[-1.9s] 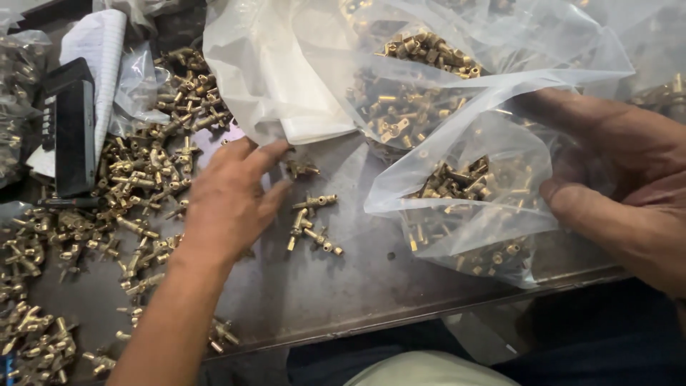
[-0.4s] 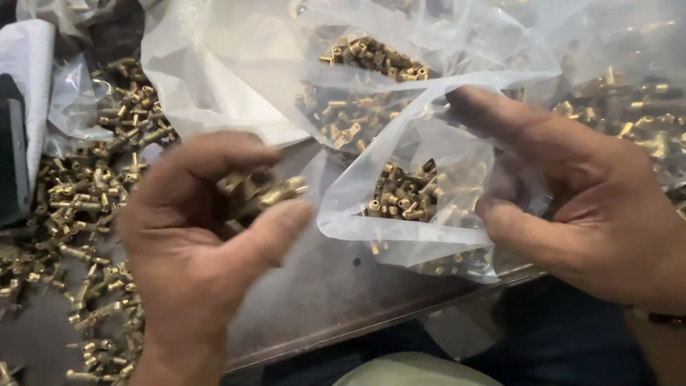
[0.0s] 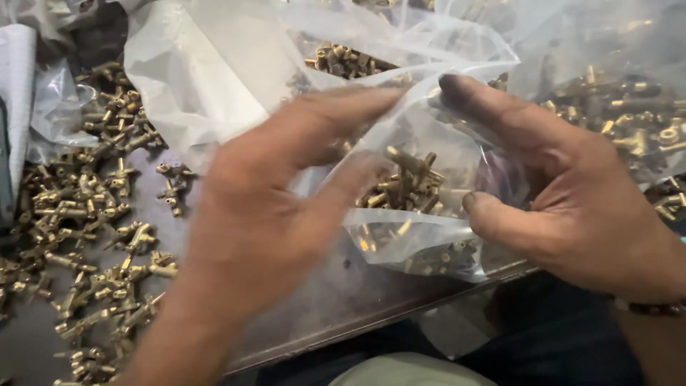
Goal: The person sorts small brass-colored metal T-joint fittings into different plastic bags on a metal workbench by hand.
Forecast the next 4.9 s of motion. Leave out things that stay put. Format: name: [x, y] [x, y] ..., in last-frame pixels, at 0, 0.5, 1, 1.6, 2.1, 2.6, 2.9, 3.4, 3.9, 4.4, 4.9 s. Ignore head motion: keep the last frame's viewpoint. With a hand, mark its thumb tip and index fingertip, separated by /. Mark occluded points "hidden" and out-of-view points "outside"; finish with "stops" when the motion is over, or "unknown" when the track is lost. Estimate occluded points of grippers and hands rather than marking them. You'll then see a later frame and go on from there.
clear plastic bag full of brass fittings: [418, 193] [407, 204] [405, 204] [403, 208] [404, 202] [402, 201] [401, 200] [402, 199] [402, 202] [399, 198] [402, 192]
handful of brass fittings: hidden [228, 266] [228, 266] [228, 266] [228, 266] [225, 280] [217, 258] [233, 248] [173, 233] [234, 279] [265, 207]
left hand: [384, 168]/[397, 93] [125, 280]/[120, 216] [203, 290]/[186, 210] [179, 249]/[158, 227] [174, 241]/[165, 210] [238, 284]/[213, 259] [236, 268]/[200, 236] [270, 244]/[232, 222] [211, 230]/[190, 216] [259, 289]/[249, 261] [315, 231]/[303, 181]
right hand: [478, 206]/[460, 87] [473, 200]/[442, 91] [477, 196]/[449, 98] [475, 201]/[445, 102] [477, 201]/[454, 107] [471, 200]/[450, 99] [470, 198]/[445, 99] [469, 200]/[439, 106] [468, 198]/[437, 104] [466, 201]/[438, 94] [466, 210]/[434, 104]

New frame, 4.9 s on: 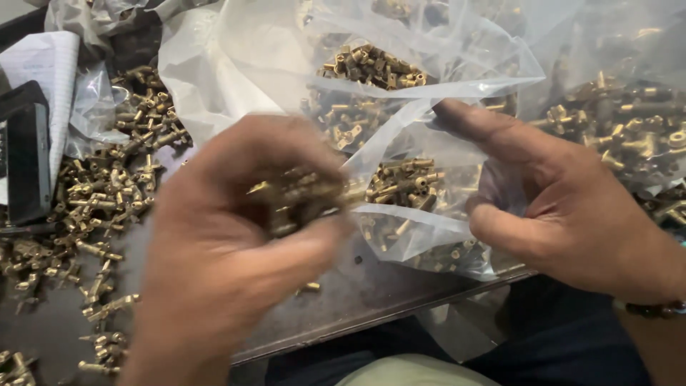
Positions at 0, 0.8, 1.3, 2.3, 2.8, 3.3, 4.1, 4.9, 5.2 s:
clear plastic bag full of brass fittings: [418, 195] [422, 197] [416, 194] [426, 200] [410, 181] [486, 21] [496, 40] stops
fresh clear plastic bag: hidden hidden hidden hidden hidden hidden hidden [256, 96] [276, 152]
single brass T-fitting: [308, 287] [303, 252] hidden hidden hidden hidden hidden hidden hidden
left hand: [343, 223]/[336, 177] [318, 272]/[309, 248] [368, 191]/[334, 179] [400, 215]/[389, 178] [432, 19]/[427, 49] outside [279, 145]/[266, 135] [268, 139]/[256, 135] [267, 149]/[253, 154]
right hand: [478, 214]/[452, 114] [483, 206]/[459, 110] [473, 215]/[441, 117] [432, 292]/[406, 270] [440, 229]/[595, 37] [502, 92]/outside [442, 180]/[437, 154] [415, 255]/[382, 214] [405, 246]/[384, 196]

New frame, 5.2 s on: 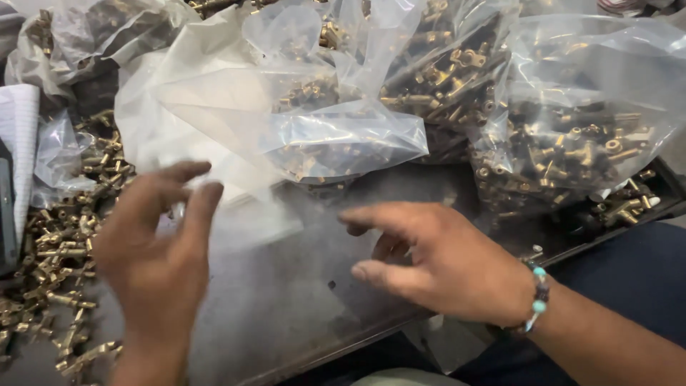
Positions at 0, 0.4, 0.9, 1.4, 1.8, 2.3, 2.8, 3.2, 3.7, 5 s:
fresh clear plastic bag: [238, 193] [332, 272] [360, 257] [361, 276] [380, 254] [375, 258] [381, 259] [388, 261] stops
handful of brass fittings: hidden [147, 303] [147, 303] [147, 303] [147, 303] [147, 303] [147, 303] [144, 319] [229, 293] [270, 248]
left hand: [228, 192]/[216, 197] [369, 371]/[348, 362] [294, 337]/[327, 251] [310, 366]/[351, 332] [299, 278]/[288, 257] [311, 290]/[301, 258] [260, 313]/[246, 274] [165, 373]/[122, 293] [170, 380]/[166, 324] [296, 272]/[272, 223]
right hand: [367, 275]/[346, 227] [362, 237]/[366, 261] [360, 317]/[391, 301] [356, 385]/[340, 362] [338, 297]/[345, 276] [347, 329]/[331, 318] [376, 280]/[372, 257] [386, 282]/[366, 234] [389, 277]/[367, 223] [389, 267]/[375, 222]

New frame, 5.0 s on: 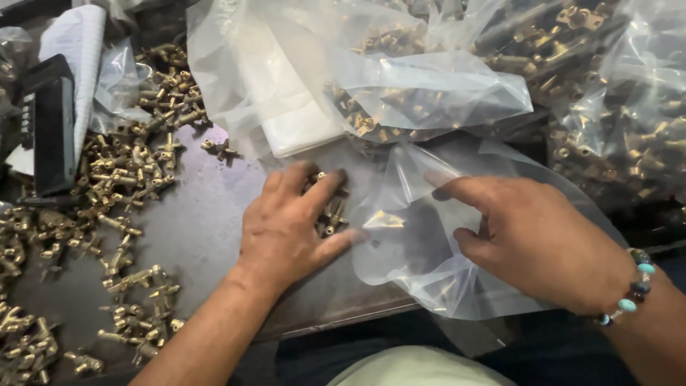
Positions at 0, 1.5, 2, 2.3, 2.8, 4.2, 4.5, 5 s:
fresh clear plastic bag: [456, 227] [463, 225] [451, 222] [434, 203] [411, 217] [422, 205] stops
handful of brass fittings: [328, 204] [429, 225] [433, 212] [444, 206] hidden hidden hidden hidden
handful of brass fittings: hidden hidden hidden hidden hidden [271, 228] [258, 218] [324, 213]
left hand: [353, 231]/[336, 178] [391, 242]/[368, 214] [391, 219]/[378, 220] [365, 209]/[354, 213] [250, 182]/[216, 159] [259, 268]/[236, 227] [253, 224]/[221, 203] [355, 237]/[332, 203]
right hand: [456, 239]/[444, 191] [465, 239]/[444, 157] [467, 238]/[452, 147] [486, 208]/[486, 100] [473, 220]/[425, 158] [455, 221]/[433, 161] [456, 219]/[435, 158] [462, 216]/[443, 154]

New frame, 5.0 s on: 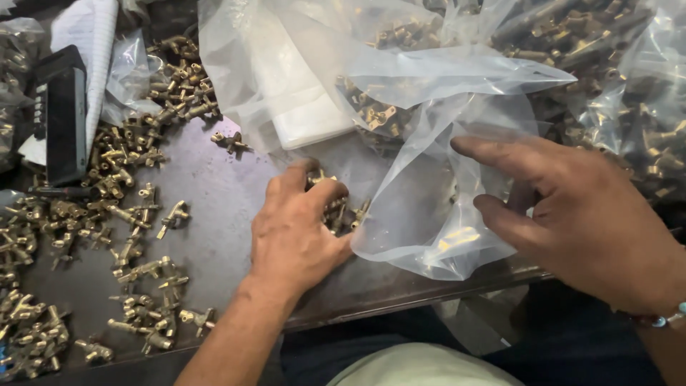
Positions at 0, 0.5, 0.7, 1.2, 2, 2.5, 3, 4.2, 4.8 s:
fresh clear plastic bag: [439, 193] [441, 193] [439, 192] [460, 197] [428, 201] [434, 200] [438, 201] [448, 190] [452, 189]
handful of brass fittings: [336, 206] [340, 221] [306, 201] [461, 207] hidden hidden hidden hidden hidden
handful of brass fittings: hidden hidden hidden hidden [181, 301] [286, 295] [332, 281] [369, 232] [387, 227]
left hand: [366, 231]/[343, 196] [363, 229]/[349, 204] [321, 212]/[311, 189] [448, 236]/[465, 178] [189, 323]/[178, 262] [261, 293]/[246, 232] [250, 279]/[250, 240] [401, 262]/[379, 162] [416, 241]/[408, 182]
right hand: [477, 209]/[459, 146] [480, 214]/[456, 149] [481, 221]/[453, 147] [482, 235]/[460, 138] [469, 225]/[445, 150] [480, 230]/[452, 149] [480, 227]/[456, 151] [499, 206]/[491, 126] [506, 206]/[495, 126]

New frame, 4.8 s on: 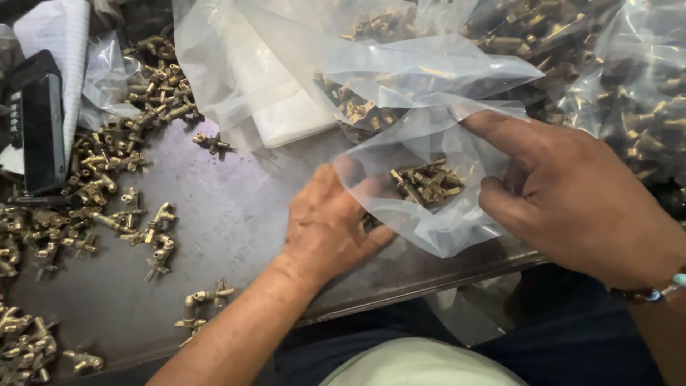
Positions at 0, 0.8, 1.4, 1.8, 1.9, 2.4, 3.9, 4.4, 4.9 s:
fresh clear plastic bag: [431, 178] [429, 180] [426, 180] [437, 180] [438, 179] [399, 206] [393, 205] [395, 202] [396, 198]
handful of brass fittings: [370, 220] [328, 226] [309, 224] [424, 180] hidden hidden hidden hidden hidden
handful of brass fittings: hidden hidden hidden hidden hidden [190, 330] [190, 330] [277, 281] [266, 251]
left hand: [399, 232]/[387, 173] [349, 233]/[326, 202] [339, 232]/[328, 210] [435, 226]/[431, 154] [406, 235]/[399, 183] [194, 281]/[168, 232] [198, 247]/[182, 222] [304, 311]/[302, 243] [297, 256]/[277, 235]
right hand: [484, 192]/[470, 113] [482, 206]/[466, 120] [478, 212]/[459, 119] [475, 208]/[464, 115] [479, 206]/[466, 115] [468, 204]/[429, 158] [465, 212]/[418, 155] [468, 209]/[425, 153] [464, 211]/[425, 135]

